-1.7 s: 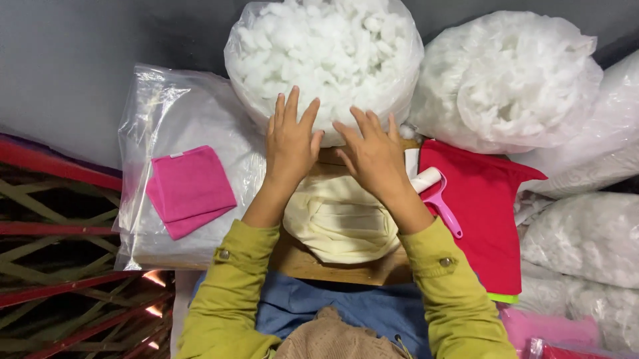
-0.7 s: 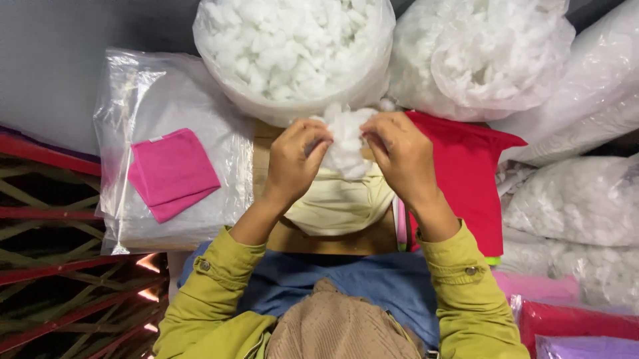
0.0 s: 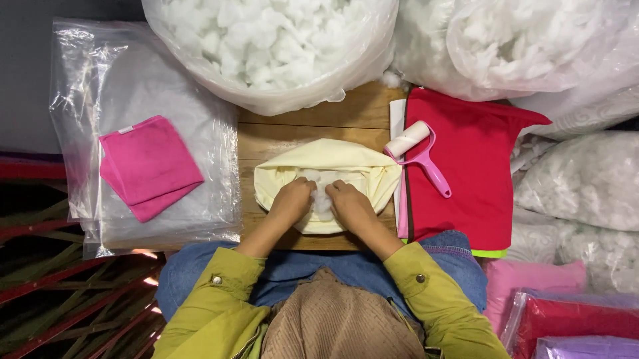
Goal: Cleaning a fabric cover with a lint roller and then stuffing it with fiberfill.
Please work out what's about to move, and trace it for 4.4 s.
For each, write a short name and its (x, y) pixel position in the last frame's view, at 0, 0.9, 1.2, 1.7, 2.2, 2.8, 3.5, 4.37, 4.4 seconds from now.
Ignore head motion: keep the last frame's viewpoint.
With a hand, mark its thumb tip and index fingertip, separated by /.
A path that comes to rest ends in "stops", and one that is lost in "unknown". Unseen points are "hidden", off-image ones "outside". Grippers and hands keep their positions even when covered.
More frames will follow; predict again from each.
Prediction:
white fiberfill clump: (321, 192) (340, 193) (327, 196) (323, 214) (326, 216) (320, 205) (320, 206) (320, 222) (320, 222)
left hand: (308, 198)/(314, 190) (319, 193)/(314, 193) (313, 208)/(316, 183) (295, 214)/(294, 207) (310, 213)/(310, 203) (312, 208)/(317, 194) (314, 234)/(318, 207) (304, 185)/(303, 167) (302, 176)/(300, 153)
right hand: (334, 206)/(327, 191) (362, 187)/(357, 180) (333, 226)/(330, 186) (347, 228)/(341, 225) (342, 221)/(340, 219) (333, 213)/(329, 201) (332, 228)/(322, 210) (337, 206)/(330, 187) (335, 199)/(329, 179)

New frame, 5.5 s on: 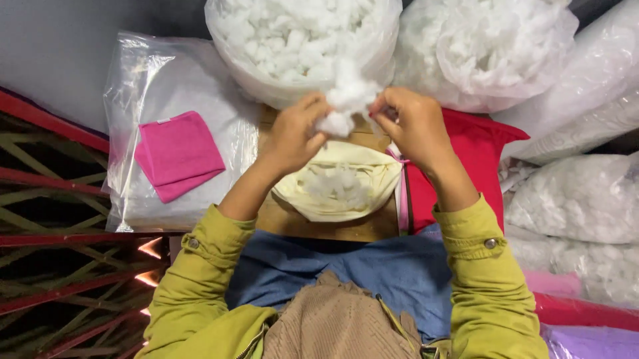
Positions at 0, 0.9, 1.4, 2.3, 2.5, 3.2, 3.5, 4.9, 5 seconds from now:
white fiberfill clump: (345, 98) (322, 173) (327, 177) (328, 179) (326, 185) (328, 190) (321, 191) (328, 182) (328, 181)
left hand: (332, 134)/(334, 117) (297, 176)/(307, 186) (300, 180)/(308, 189) (309, 177)/(310, 148) (307, 194)/(318, 176) (317, 202)/(317, 176) (300, 184)/(308, 175) (307, 176)/(306, 172) (313, 178)/(311, 176)
right hand: (375, 117)/(374, 113) (355, 179)/(352, 173) (348, 182)/(344, 172) (351, 195)/(343, 165) (345, 210)/(334, 178) (336, 207)/(332, 172) (341, 198)/(336, 184) (349, 184)/(349, 163) (341, 190)/(343, 157)

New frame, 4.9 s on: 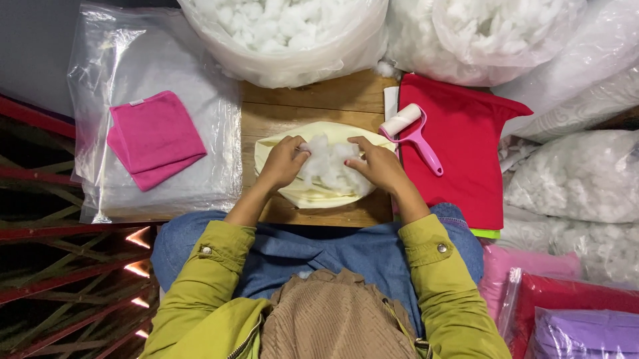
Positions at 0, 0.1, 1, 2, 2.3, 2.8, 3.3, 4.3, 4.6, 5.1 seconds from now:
white fiberfill clump: (329, 163) (329, 162) (328, 165) (329, 165) (332, 164) (333, 149) (333, 149) hidden hidden hidden
white fiberfill clump: hidden hidden hidden hidden hidden hidden outside (326, 163) (323, 167) (330, 164)
left hand: (306, 157)/(305, 153) (312, 159)/(310, 156) (303, 177)/(313, 177) (317, 179)/(318, 158) (317, 159)/(315, 145) (309, 27)/outside outside (303, 175)/(317, 169) (295, 168)/(315, 166) (298, 174)/(318, 170)
right hand: (351, 165)/(351, 142) (342, 171)/(344, 136) (340, 181)/(337, 164) (347, 180)/(341, 158) (347, 172)/(342, 154) (341, 62)/(337, 38) outside (324, 183)/(323, 140) (346, 170)/(339, 159) (362, 174)/(354, 158)

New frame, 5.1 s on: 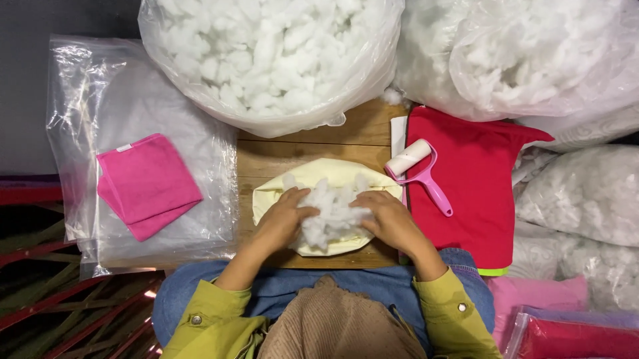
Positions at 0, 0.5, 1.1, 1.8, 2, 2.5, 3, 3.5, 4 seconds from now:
left hand: (294, 222)/(316, 216) (305, 216)/(308, 209) (294, 224)/(313, 193) (317, 227)/(318, 198) (302, 213)/(311, 205) (328, 228)/(326, 203) (284, 206)/(288, 206) (311, 243)/(318, 205) (298, 233)/(302, 191)
right hand: (363, 225)/(354, 207) (346, 227)/(341, 218) (334, 237)/(328, 211) (333, 236)/(329, 202) (352, 222)/(340, 206) (348, 236)/(341, 199) (359, 226)/(349, 207) (329, 214)/(329, 187) (335, 239)/(326, 199)

